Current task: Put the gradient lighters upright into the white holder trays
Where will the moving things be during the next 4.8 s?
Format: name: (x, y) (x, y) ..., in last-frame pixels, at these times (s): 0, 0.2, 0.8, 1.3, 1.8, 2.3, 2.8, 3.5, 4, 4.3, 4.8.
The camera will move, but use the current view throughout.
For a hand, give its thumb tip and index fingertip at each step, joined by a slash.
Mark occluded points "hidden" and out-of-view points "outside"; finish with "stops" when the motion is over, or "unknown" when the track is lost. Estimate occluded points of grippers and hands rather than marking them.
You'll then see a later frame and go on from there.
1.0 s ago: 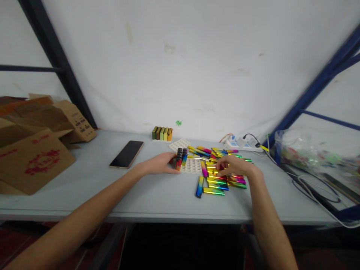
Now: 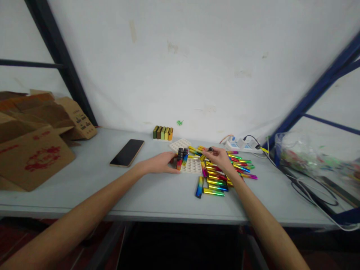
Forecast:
green-gold gradient lighter: (210, 151) (209, 151) (209, 153) (205, 154) (190, 160) (185, 161) stops
right hand: (203, 152)/(204, 154) (204, 150)/(208, 157) (203, 149)/(210, 160) (200, 151)/(204, 158) (190, 156)/(195, 164) (183, 163)/(185, 162) (206, 150)/(203, 150) (208, 152)/(207, 151) (206, 145)/(206, 142) (204, 144)/(202, 146) (199, 147)/(205, 158)

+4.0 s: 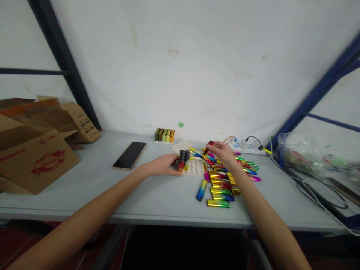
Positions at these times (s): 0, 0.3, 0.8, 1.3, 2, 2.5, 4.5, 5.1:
red-gold gradient lighter: (208, 148) (207, 149) (209, 154) (206, 158) (196, 158) (187, 165) stops
blue-gold gradient lighter: (202, 190) (202, 190) (202, 190) (202, 190) (202, 190) (202, 190) (210, 155) (207, 157)
right hand: (208, 146)/(208, 144) (206, 145)/(204, 148) (201, 149)/(207, 159) (199, 154)/(206, 163) (193, 157)/(195, 160) (187, 165)/(190, 167) (203, 150)/(207, 161) (200, 153)/(205, 163)

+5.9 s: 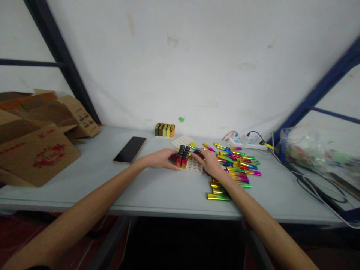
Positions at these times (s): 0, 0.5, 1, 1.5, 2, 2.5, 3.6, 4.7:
blue-gold gradient lighter: (196, 154) (192, 154) (188, 154) (188, 154) (188, 154) (188, 154) (188, 154) hidden
gold gradient lighter: hidden hidden (196, 152) (196, 149) (204, 140) (204, 147) (203, 147) (189, 155)
right hand: (192, 154)/(197, 159) (191, 157)/(194, 158) (193, 156)/(192, 155) (197, 152)/(198, 151) (204, 141)/(201, 144) (202, 142)/(201, 149) (200, 144)/(202, 152) (188, 158)/(190, 159)

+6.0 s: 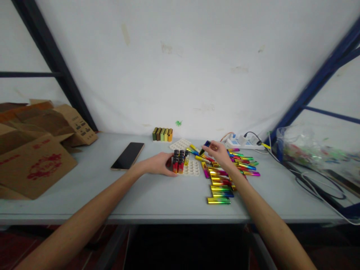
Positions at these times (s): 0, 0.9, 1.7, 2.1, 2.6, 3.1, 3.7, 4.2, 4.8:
blue-gold gradient lighter: (205, 148) (204, 153) (202, 152) (193, 159) (188, 161) stops
green-gold gradient lighter: hidden hidden hidden hidden hidden hidden (222, 158) (220, 149) (209, 150)
right hand: (203, 147)/(206, 150) (203, 144)/(204, 157) (203, 144)/(196, 150) (192, 156)/(195, 161) (187, 159)/(191, 162) (200, 153)/(202, 156) (219, 160)/(220, 162) (211, 147)/(210, 147) (202, 149)/(207, 156)

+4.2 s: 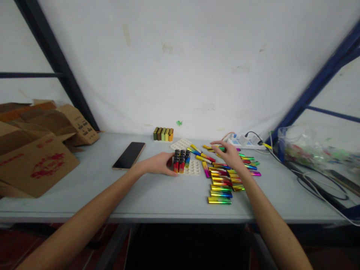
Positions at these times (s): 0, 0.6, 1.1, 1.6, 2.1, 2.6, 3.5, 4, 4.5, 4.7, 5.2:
green-gold gradient lighter: (221, 149) (209, 150) (207, 152) (206, 154) (193, 162) (188, 162) stops
red-gold gradient lighter: hidden hidden hidden hidden hidden hidden (212, 156) (210, 149) (207, 149) (209, 149) (210, 154)
right hand: (212, 147)/(211, 147) (203, 149)/(207, 156) unknown

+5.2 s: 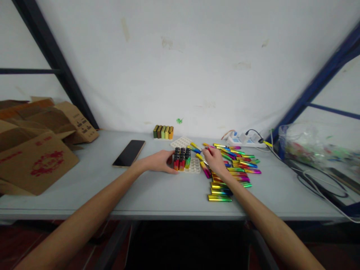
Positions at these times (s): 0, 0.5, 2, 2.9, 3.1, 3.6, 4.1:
red-gold gradient lighter: (210, 151) (203, 152) (187, 163) stops
magenta-gold gradient lighter: hidden hidden hidden hidden hidden (233, 165) (212, 142)
right hand: (202, 149)/(207, 157) (199, 149)/(200, 154) (186, 167)/(193, 169) (241, 187)/(236, 175) (233, 179)/(230, 172) (228, 168)/(226, 166) (207, 143)/(207, 144)

